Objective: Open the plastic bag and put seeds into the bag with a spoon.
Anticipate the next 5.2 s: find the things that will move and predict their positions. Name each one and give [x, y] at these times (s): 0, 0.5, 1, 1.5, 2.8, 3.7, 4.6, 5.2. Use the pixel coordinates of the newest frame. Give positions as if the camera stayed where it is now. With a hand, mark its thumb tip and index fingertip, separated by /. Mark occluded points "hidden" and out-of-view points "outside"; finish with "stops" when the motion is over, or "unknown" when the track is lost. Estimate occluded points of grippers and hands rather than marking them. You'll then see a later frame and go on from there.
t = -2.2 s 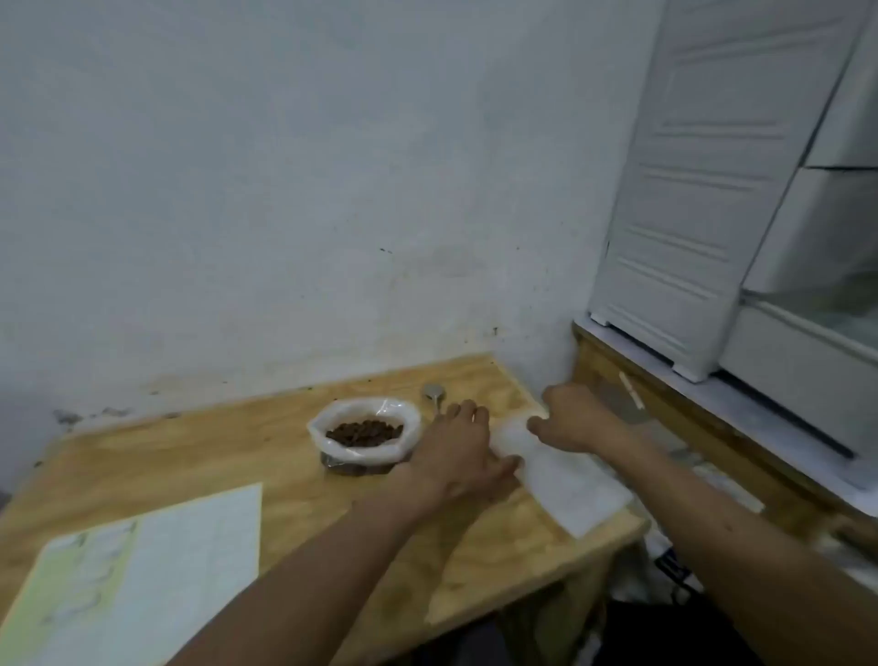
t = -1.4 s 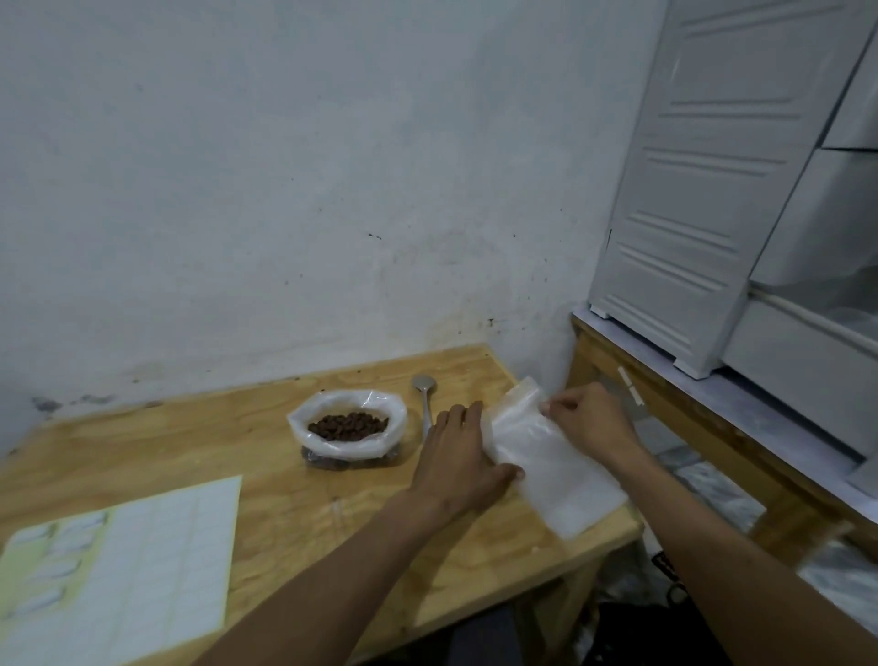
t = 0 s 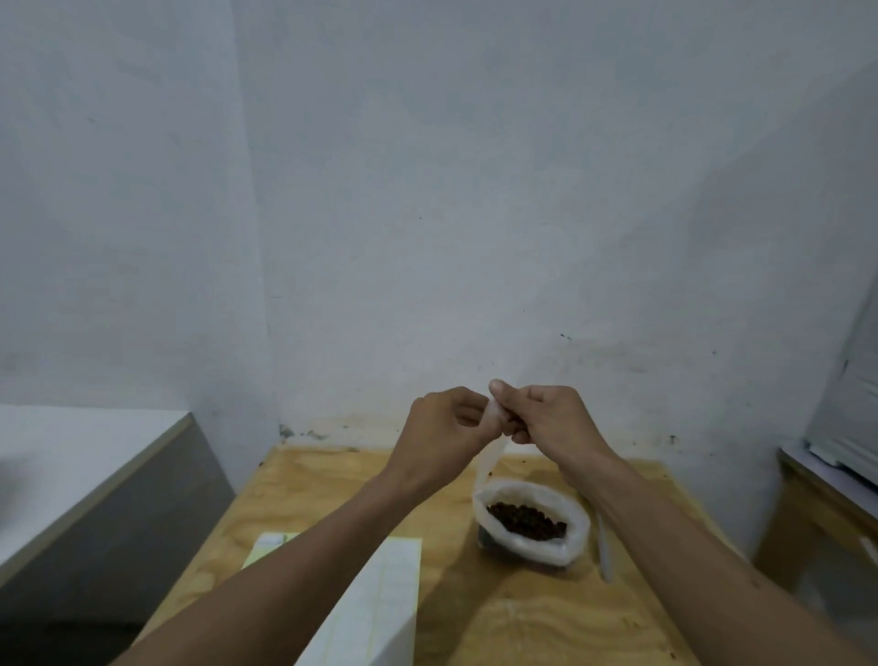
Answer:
small translucent zip bag: [491, 439] [475, 452] [463, 448] [458, 465] [470, 466] [483, 475] [477, 500] [458, 476]
metal spoon: [604, 549] [604, 549] [604, 549] [604, 549] [604, 549] [612, 480] [572, 503] [561, 460]
left hand: [510, 407]/[497, 411] [445, 420]/[447, 451] [490, 503]/[461, 379] [491, 512]/[483, 400] [502, 492]/[483, 419] [511, 501]/[490, 423] [503, 537]/[480, 452] [488, 506]/[460, 436]
right hand: [492, 381]/[500, 419] [473, 417]/[484, 442] [484, 446]/[499, 451] [493, 461]/[507, 463] [537, 448]/[528, 438] [619, 470]/[621, 490] [602, 491]/[592, 508] [589, 445]/[582, 459]

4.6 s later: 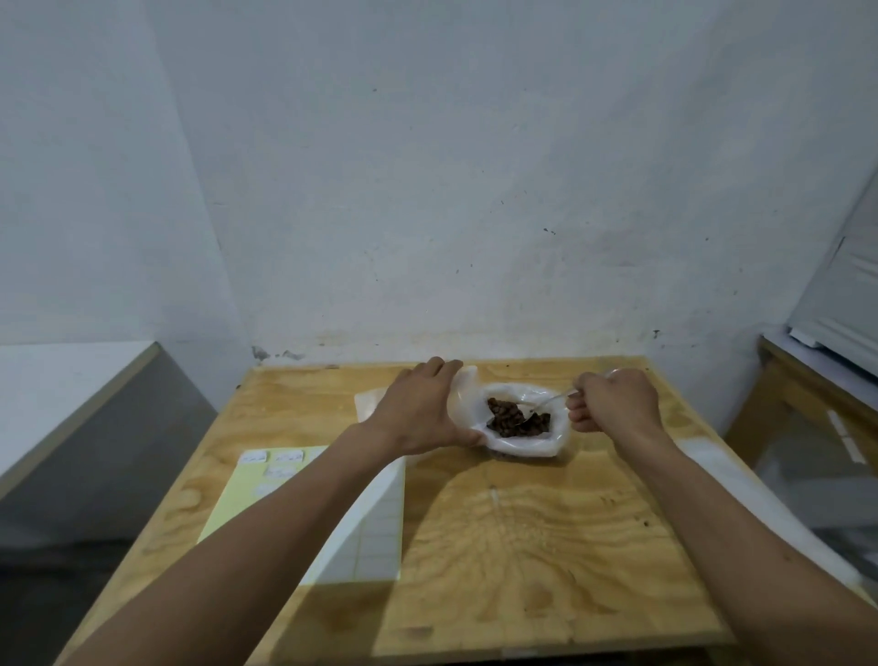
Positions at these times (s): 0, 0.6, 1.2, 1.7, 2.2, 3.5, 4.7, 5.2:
small translucent zip bag: [460, 404] [439, 382] [394, 389] [453, 394] [435, 385] [462, 397] [391, 405] [419, 368]
metal spoon: [554, 398] [543, 356] [517, 329] [554, 398] [554, 381] [549, 407] [518, 333] [549, 401]
left hand: [486, 436]/[461, 357] [470, 408]/[440, 343] [435, 391]/[402, 353] [478, 421]/[452, 352] [463, 407]/[436, 343] [485, 425]/[463, 359] [444, 379]/[412, 361] [447, 317]/[423, 321]
right hand: [585, 386]/[574, 402] [573, 342]/[566, 356] [548, 306]/[539, 333] [578, 380]/[571, 409] [588, 369]/[581, 379] [573, 394]/[557, 418] [553, 317]/[535, 344] [564, 386]/[573, 388]

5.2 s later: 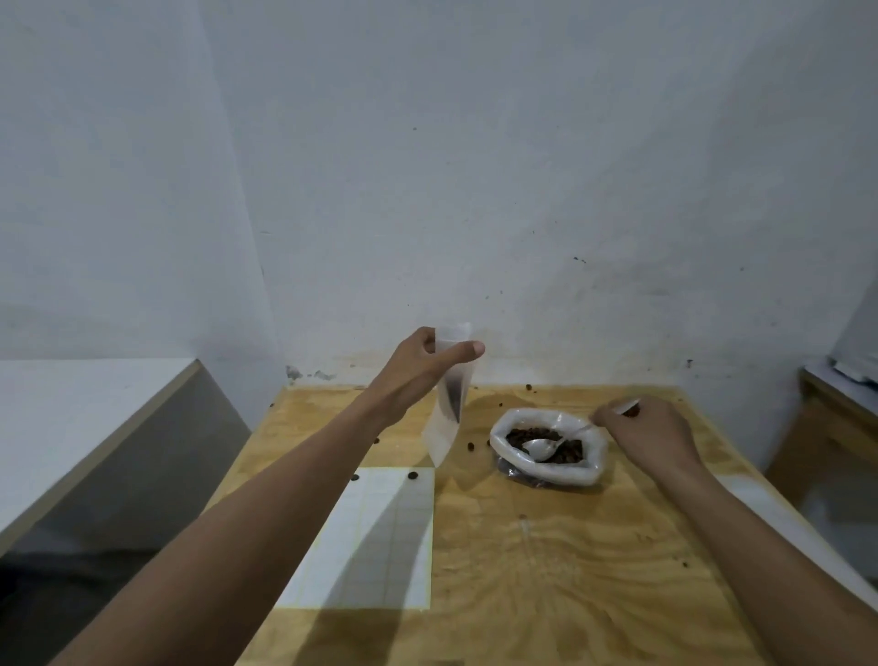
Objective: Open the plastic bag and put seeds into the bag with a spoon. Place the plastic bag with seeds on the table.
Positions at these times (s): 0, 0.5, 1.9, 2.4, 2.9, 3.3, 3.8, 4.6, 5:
small translucent zip bag: [450, 393] [468, 373] [433, 409] [380, 373] [337, 415] [336, 423] [343, 421] [332, 423] [332, 423]
small translucent zip bag: [796, 531] [796, 531] [796, 531] [796, 531] [796, 531] [796, 531] [796, 531] [796, 531] [843, 579]
left hand: [480, 344]/[454, 347] [457, 306]/[502, 334] [413, 342]/[414, 358] [349, 314]/[354, 328] [314, 402]/[297, 376] [317, 417]/[317, 417] [323, 410]/[325, 394] [664, 451]/[656, 433] [740, 543]/[682, 500]
right hand: [596, 415]/[605, 418] [490, 361]/[492, 355] [438, 356]/[444, 357] [405, 359]/[411, 361] [363, 398]/[371, 375] [367, 434]/[345, 396] [378, 414]/[363, 369] [729, 426]/[726, 411] [756, 501]/[804, 516]

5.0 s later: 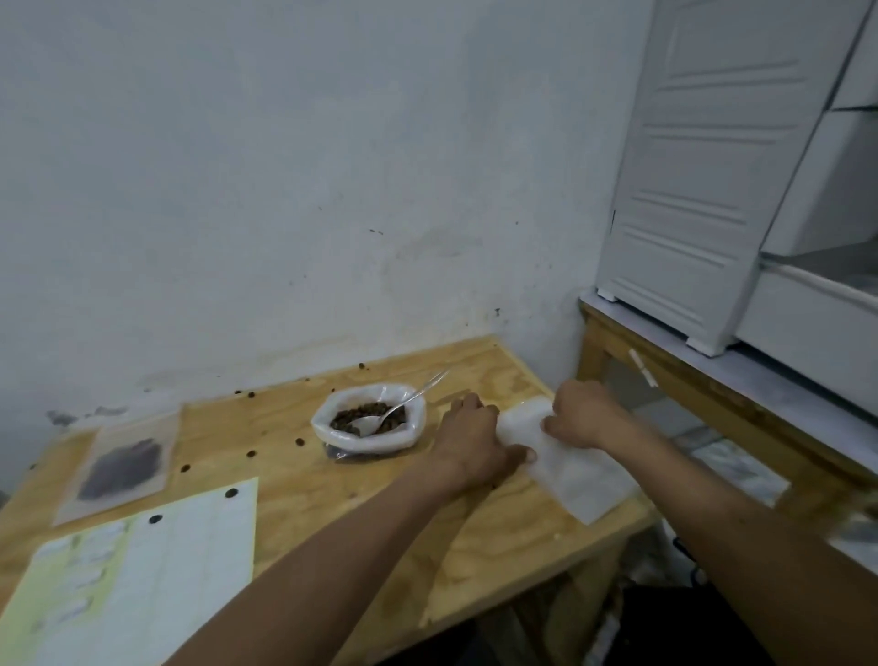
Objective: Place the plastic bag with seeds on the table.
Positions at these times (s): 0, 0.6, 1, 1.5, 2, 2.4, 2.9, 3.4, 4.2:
small translucent zip bag: [569, 461] [555, 436] [516, 400] [403, 341] [369, 330] [345, 335] [333, 345] [321, 318] [292, 350]
left hand: [533, 454]/[494, 432] [504, 403]/[501, 398] [474, 362]/[462, 362] [400, 299]/[387, 304] [347, 320]/[351, 316] [341, 318]/[347, 326] [308, 327]/[317, 332] [367, 356]/[312, 271] [345, 384]/[313, 301]
right hand: [543, 416]/[569, 418] [564, 381]/[558, 387] [510, 334]/[522, 319] [425, 275]/[418, 294] [364, 295]/[371, 319] [348, 303]/[361, 318] [372, 320]/[381, 342] [367, 311]/[351, 319] [325, 339]/[323, 336]

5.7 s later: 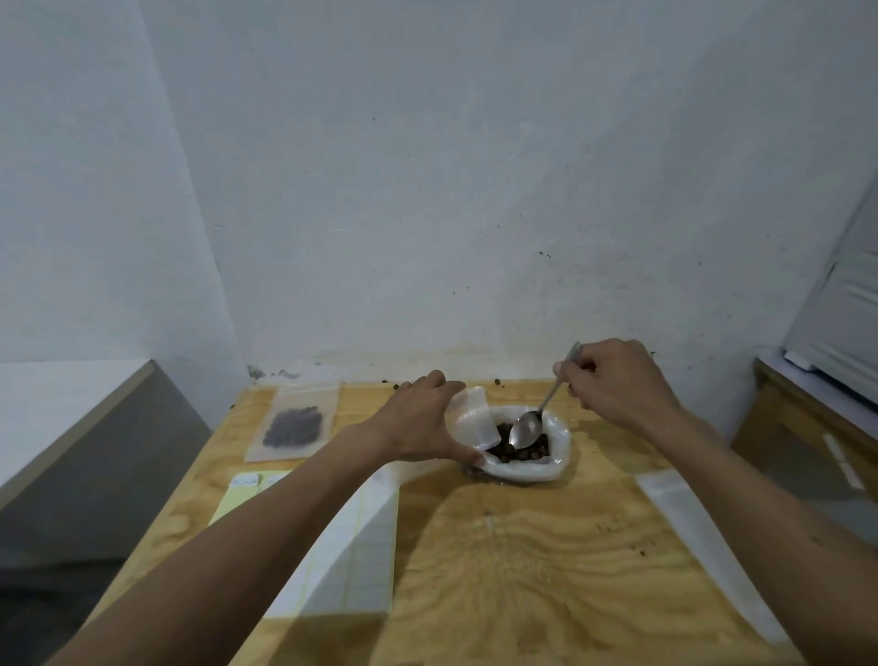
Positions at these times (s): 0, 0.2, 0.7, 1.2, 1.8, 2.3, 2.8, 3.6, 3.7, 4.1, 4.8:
small translucent zip bag: [461, 423] [461, 422] [464, 410] [455, 401] [456, 411] [439, 402] [429, 426] [443, 399] [437, 394] [390, 413] [418, 400]
metal spoon: [549, 398] [560, 400] [562, 404] [535, 358] [555, 408] [560, 390] [518, 345] [548, 405] [556, 390] [500, 350] [549, 389]
left hand: [483, 456]/[462, 381] [485, 458]/[463, 384] [490, 436]/[462, 372] [488, 418]/[458, 360] [480, 445]/[452, 375] [471, 419]/[440, 363] [477, 415]/[447, 366] [472, 422]/[443, 364] [467, 410]/[434, 371] [443, 402]/[406, 393] [455, 361]/[425, 367]
right hand: [560, 362]/[568, 386] [580, 368]/[595, 397] [597, 391]/[591, 398] [566, 335]/[561, 350] [578, 386]/[578, 412] [596, 378]/[589, 385] [546, 311]/[544, 342] [583, 398]/[577, 407] [587, 383]/[583, 391] [528, 328]/[522, 353] [572, 360]/[578, 395]

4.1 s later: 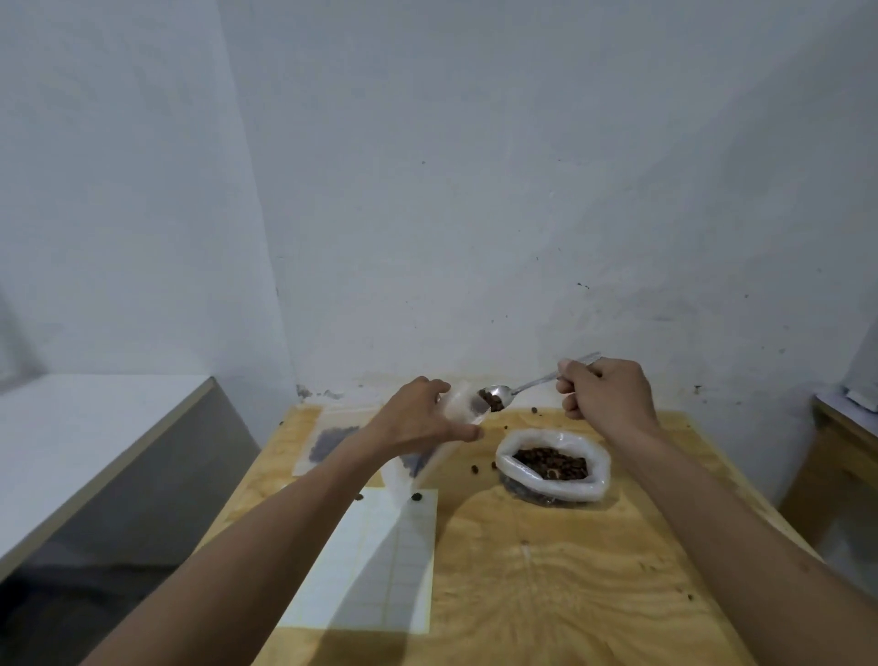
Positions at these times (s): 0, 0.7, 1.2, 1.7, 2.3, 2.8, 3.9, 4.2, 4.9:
small translucent zip bag: [431, 439] [458, 428] [496, 419] [497, 416] [469, 448] [440, 428] [343, 414] [336, 436] [342, 436]
metal spoon: [539, 382] [589, 423] [568, 460] stops
left hand: [482, 431]/[447, 420] [495, 391]/[465, 396] [500, 356]/[510, 372] [454, 360]/[457, 371] [454, 369]/[454, 382] [422, 354]/[422, 367] [333, 405]/[308, 390] [326, 424]/[297, 438] [329, 421]/[312, 400]
right hand: [568, 362]/[561, 386] [613, 394]/[619, 431] [519, 401]/[540, 385] [507, 401]/[509, 410] [460, 382]/[468, 389] [461, 369]/[470, 374] [356, 415]/[381, 400] [346, 437]/[365, 453] [365, 421]/[383, 416]

